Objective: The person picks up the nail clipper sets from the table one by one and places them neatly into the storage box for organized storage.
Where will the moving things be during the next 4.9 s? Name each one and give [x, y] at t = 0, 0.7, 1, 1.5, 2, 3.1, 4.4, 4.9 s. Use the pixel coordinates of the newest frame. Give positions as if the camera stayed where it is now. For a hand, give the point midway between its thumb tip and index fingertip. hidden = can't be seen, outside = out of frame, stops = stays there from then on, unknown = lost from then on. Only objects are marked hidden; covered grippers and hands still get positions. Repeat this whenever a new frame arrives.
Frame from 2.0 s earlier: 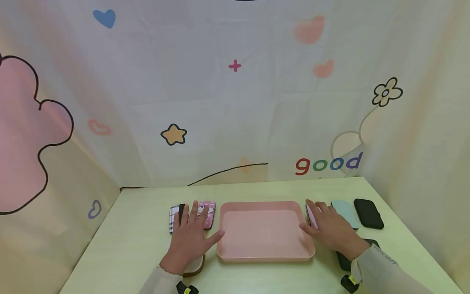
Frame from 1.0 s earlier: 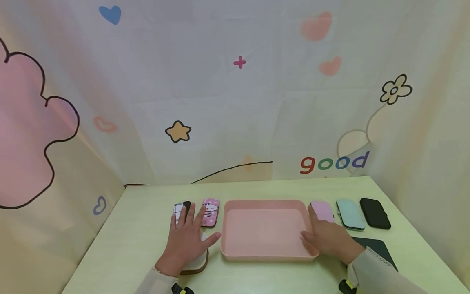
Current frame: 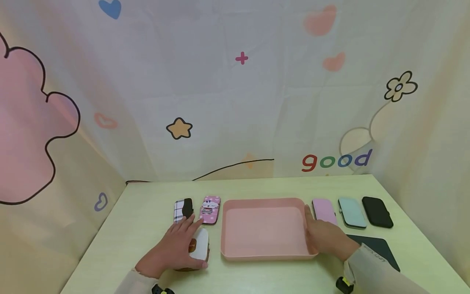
white and brown square case: [194, 247] [194, 246] [194, 245] [196, 242] [202, 232] [230, 215] [243, 217] [245, 221]
left hand: [209, 233] [204, 241] [204, 241] [206, 237] [212, 228] [237, 211] [251, 214] [250, 219]

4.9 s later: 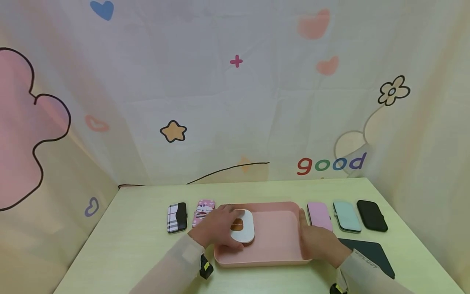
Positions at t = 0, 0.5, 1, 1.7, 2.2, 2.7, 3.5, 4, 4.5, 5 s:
pink cartoon nail clipper case: [203, 211] [203, 211] [203, 211] [203, 211] [203, 211] [203, 211] [207, 217] [205, 223] [203, 221] [208, 219]
left hand: [245, 223] [242, 225] [242, 223] [217, 200] [215, 211] [218, 212] [217, 215] [214, 220] [212, 218] [217, 215]

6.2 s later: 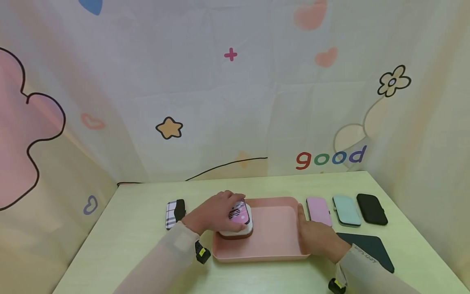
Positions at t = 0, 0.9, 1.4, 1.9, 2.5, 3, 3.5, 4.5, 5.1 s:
pink cartoon nail clipper case: [238, 212] [261, 215] [266, 218] [267, 221] [268, 223] [268, 224] [267, 222] stops
left hand: [246, 207] [266, 211] [271, 213] [271, 217] [271, 222] [268, 222] [267, 222] [264, 217] [244, 210]

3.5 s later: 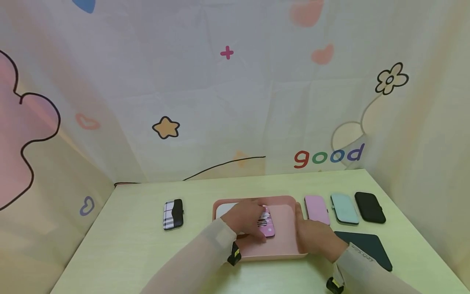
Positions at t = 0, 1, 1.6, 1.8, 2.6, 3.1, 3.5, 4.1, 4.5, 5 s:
left hand: [265, 221] [262, 217] [242, 210] [234, 209] [210, 206] [193, 208] [186, 209] [186, 209] [187, 210] [191, 214]

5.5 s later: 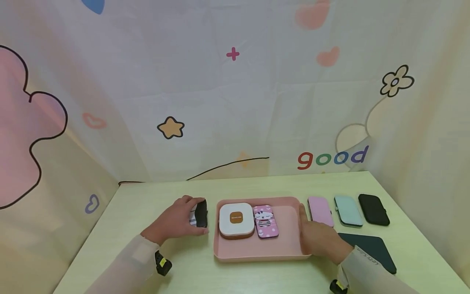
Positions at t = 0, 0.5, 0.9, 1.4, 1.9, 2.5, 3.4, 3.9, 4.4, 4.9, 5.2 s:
plaid and black nail clipper case: [198, 214] [216, 215] [235, 212] [254, 212] [268, 215] [282, 213] [291, 217] [293, 221] [291, 223] [290, 221] [289, 220]
left hand: [209, 211] [226, 212] [244, 207] [261, 207] [273, 212] [284, 211] [294, 215] [294, 219] [289, 222] [287, 220] [287, 219]

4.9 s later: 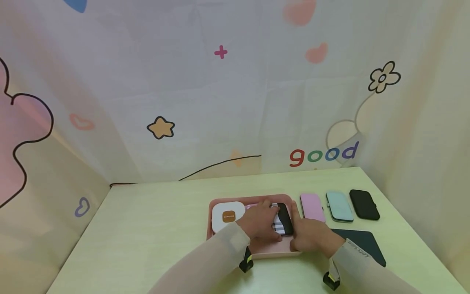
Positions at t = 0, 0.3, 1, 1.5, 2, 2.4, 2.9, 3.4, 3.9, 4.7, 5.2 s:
left hand: [279, 218] [279, 216] [268, 212] [250, 212] [222, 214] [219, 217] [214, 219] stops
right hand: [288, 219] [288, 219] [288, 218] [287, 218] [288, 218] [288, 218] [288, 218] [289, 218] [288, 216] [313, 227] [337, 240]

